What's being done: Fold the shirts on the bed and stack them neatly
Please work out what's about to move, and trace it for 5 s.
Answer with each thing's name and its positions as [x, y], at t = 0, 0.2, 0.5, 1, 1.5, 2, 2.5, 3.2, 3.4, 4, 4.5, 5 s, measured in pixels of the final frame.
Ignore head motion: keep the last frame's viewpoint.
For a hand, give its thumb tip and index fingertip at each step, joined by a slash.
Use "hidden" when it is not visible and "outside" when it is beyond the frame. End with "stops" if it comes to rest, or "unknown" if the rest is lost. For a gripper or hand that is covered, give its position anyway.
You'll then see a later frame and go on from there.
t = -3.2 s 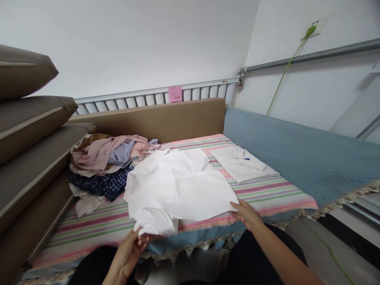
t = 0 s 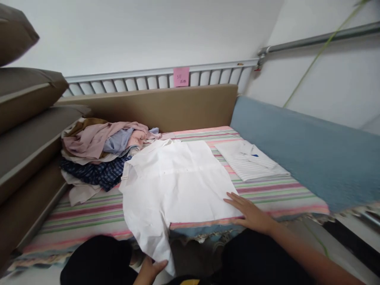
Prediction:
plain white long-sleeved shirt: [175, 182] [174, 183] [176, 181] [176, 167] [177, 171] [175, 172] [173, 171] [167, 171] [170, 171] [167, 173] [173, 170] [175, 169]
left hand: [167, 256]/[163, 253] [170, 258]/[167, 263] [158, 250]/[163, 248] [153, 189]/[151, 188] [137, 185]/[135, 183] [130, 198]/[128, 195] [137, 204]/[136, 196] [144, 211]/[142, 199] [144, 211]/[142, 199] [142, 214]/[144, 203] [142, 196]/[145, 185] [151, 192]/[153, 183]
right hand: [232, 219]/[223, 199] [240, 217]/[228, 201] [238, 217]/[229, 204] [228, 180]/[227, 180] [216, 180]/[215, 173] [215, 188]/[214, 180] [210, 198]/[210, 191] [202, 133]/[196, 133] [218, 169]/[213, 168] [228, 185]/[221, 183] [209, 175]/[208, 168] [206, 180]/[206, 172]

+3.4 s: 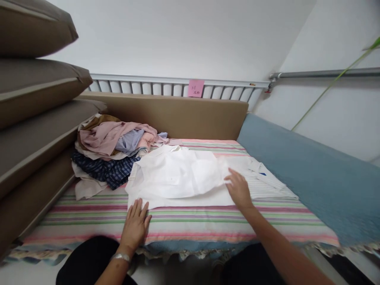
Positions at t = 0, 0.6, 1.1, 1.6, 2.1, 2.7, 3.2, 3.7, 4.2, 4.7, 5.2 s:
plain white long-sleeved shirt: [180, 177] [175, 179] [182, 177] [184, 176] [180, 176] [178, 177] [184, 189] [187, 192] [186, 192] [175, 181] [178, 173]
left hand: [150, 216]/[148, 203] [146, 219]/[149, 207] [149, 199]/[153, 188] [159, 197]/[161, 187] [138, 211]/[148, 199] [133, 204]/[145, 196] [153, 222]/[153, 202] [168, 211]/[169, 198] [167, 197]/[165, 186] [153, 181]/[155, 173] [153, 186]/[154, 176]
right hand: [230, 182]/[224, 180] [236, 201]/[229, 197] [218, 187]/[217, 180] [213, 192]/[214, 184] [220, 202]/[216, 189] [231, 199]/[222, 194] [233, 213]/[224, 201] [214, 202]/[213, 192] [213, 204]/[212, 193] [184, 168]/[182, 168] [139, 167]/[139, 164]

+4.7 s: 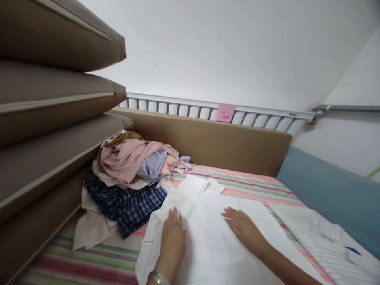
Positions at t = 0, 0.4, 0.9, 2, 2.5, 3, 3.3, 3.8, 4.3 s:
plain white long-sleeved shirt: [214, 239] [216, 224] [218, 231] [210, 232] [217, 234] [214, 234] [211, 232] [212, 230] [228, 244]
left hand: [180, 230]/[182, 215] [179, 238]/[180, 220] unknown
right hand: [228, 219]/[222, 215] [159, 200]/[160, 194] [151, 190]/[150, 186] [177, 187]/[177, 186] [205, 186]/[202, 182] [243, 208]/[242, 203] [219, 182]/[222, 183] [212, 166]/[212, 164] [245, 211]/[237, 205]

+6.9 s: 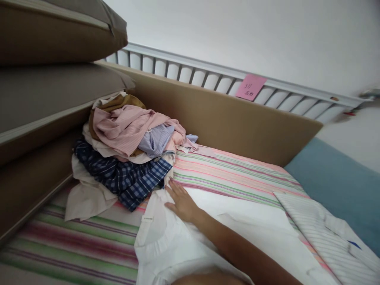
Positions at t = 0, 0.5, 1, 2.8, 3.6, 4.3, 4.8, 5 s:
plain white long-sleeved shirt: [226, 249] [243, 270] outside [216, 242] [223, 251] [223, 254] [228, 258] [227, 259]
right hand: [167, 199]/[166, 184] [235, 242]/[223, 230] outside [304, 244]/[303, 236] [278, 249]/[269, 234] [265, 240]/[253, 241] [243, 232]/[234, 220] [236, 229]/[228, 221]

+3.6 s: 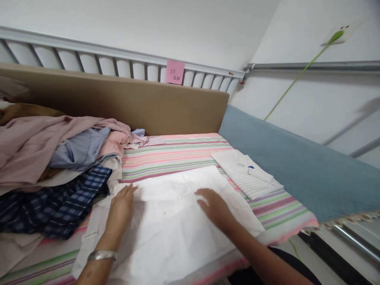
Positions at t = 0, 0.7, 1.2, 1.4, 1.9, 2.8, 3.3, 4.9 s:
left hand: [131, 194]/[137, 187] [128, 205]/[136, 192] [127, 199]/[135, 190] [118, 201]/[126, 192] [122, 194]/[128, 192] [119, 197]/[125, 195] unknown
right hand: [204, 198]/[200, 190] [196, 196]/[190, 201] [183, 198]/[179, 192] [180, 199]/[176, 195] [157, 185]/[150, 184] [118, 186]/[116, 185] [216, 171]/[212, 170] [188, 201]/[185, 193]

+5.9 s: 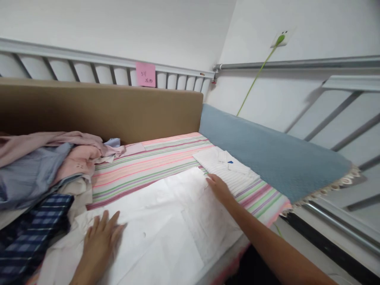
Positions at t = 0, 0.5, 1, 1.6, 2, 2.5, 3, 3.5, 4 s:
plain white long-sleeved shirt: [154, 234] [160, 237] [167, 239] [154, 259] [145, 265] outside [125, 278] [131, 267] [136, 276]
left hand: [115, 229]/[115, 215] [189, 210]/[173, 200] [197, 238]/[180, 213] outside outside outside outside [163, 238]/[154, 230] [191, 279]/[189, 256]
right hand: [208, 179]/[205, 178] [204, 181]/[209, 186] [205, 178]/[205, 175] [200, 174]/[199, 173] [192, 177]/[191, 178] [146, 227]/[152, 210] [204, 280]/[190, 250] [205, 243]/[202, 232] [223, 260]/[211, 241]

